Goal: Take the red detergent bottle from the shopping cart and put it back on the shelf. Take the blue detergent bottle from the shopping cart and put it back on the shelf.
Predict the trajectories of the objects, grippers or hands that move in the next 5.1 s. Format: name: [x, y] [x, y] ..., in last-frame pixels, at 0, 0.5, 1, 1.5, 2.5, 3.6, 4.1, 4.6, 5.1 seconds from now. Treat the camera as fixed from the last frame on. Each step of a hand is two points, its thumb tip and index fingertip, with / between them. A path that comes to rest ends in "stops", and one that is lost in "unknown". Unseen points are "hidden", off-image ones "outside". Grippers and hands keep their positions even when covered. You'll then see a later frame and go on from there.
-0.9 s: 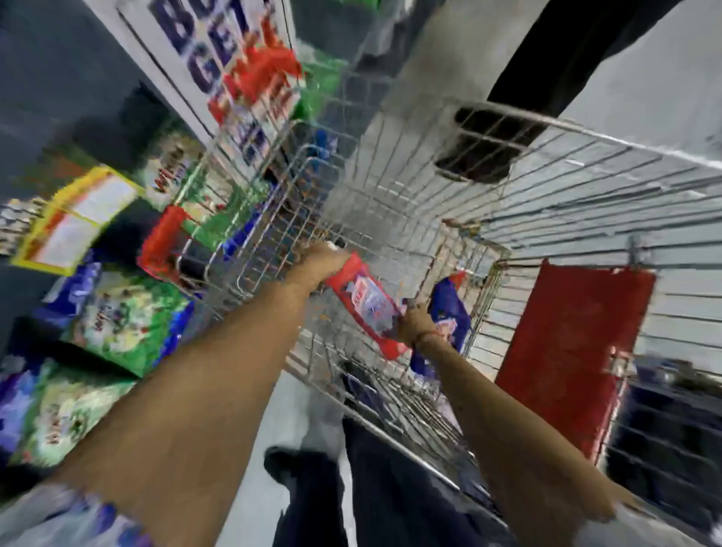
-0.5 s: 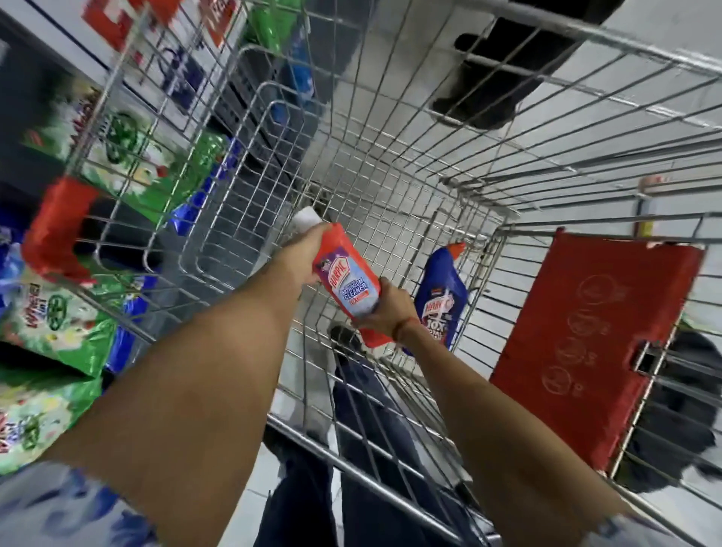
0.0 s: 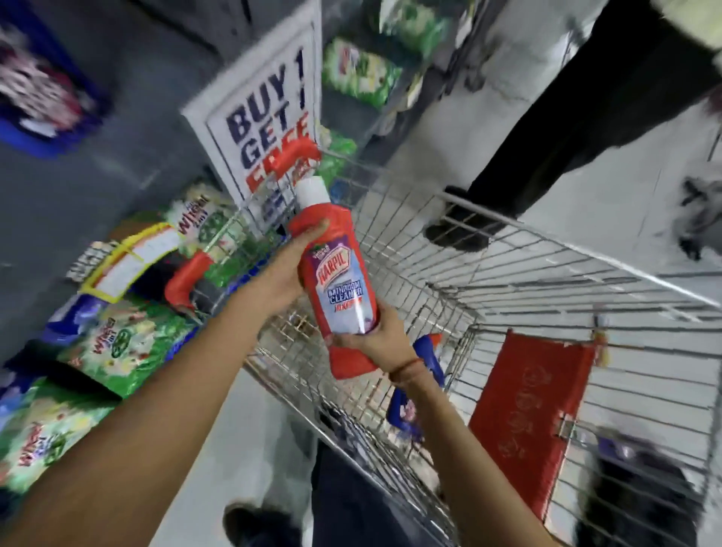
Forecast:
red Harpic bottle: [336, 284] outside hidden hidden hidden hidden hidden hidden hidden
blue Harpic bottle: [415, 386] [415, 386] [415, 386] [415, 386] [415, 386] [413, 370] [376, 325] [36, 274] outside
left hand: [334, 226]/[347, 241] outside unknown
right hand: [328, 341]/[347, 306] outside unknown

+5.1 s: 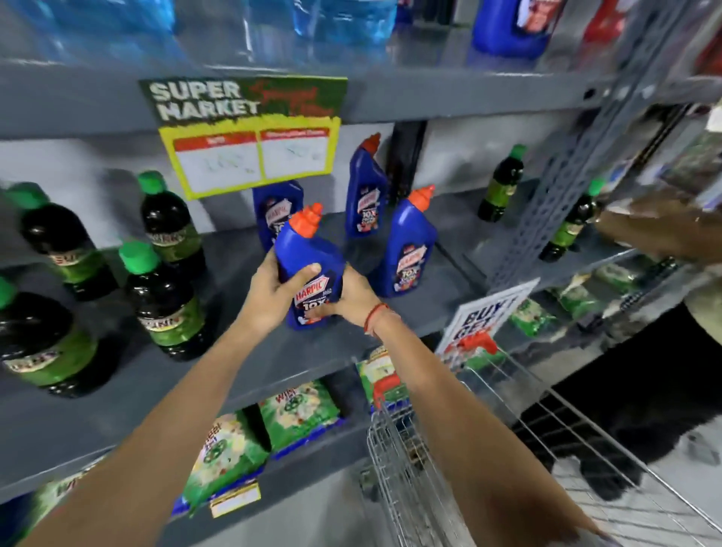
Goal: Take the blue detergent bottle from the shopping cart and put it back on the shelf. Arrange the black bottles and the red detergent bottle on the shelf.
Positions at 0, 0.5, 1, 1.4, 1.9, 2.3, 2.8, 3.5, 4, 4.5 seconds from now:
left hand: [318, 266]/[306, 248] [297, 333]/[287, 310] [309, 324]/[287, 295] [310, 320]/[294, 299] [309, 321]/[291, 296] [155, 378]/[137, 375] [101, 372]/[53, 357] [94, 378]/[44, 359] [95, 375]/[43, 357] outside
right hand: [305, 318]/[320, 267] [314, 327]/[325, 292] [381, 291]/[414, 275] [369, 284]/[416, 259] [369, 290]/[418, 268] [241, 352]/[263, 330] [150, 358]/[195, 310] [236, 330]/[298, 310] [273, 305]/[334, 285] [204, 369]/[237, 350]

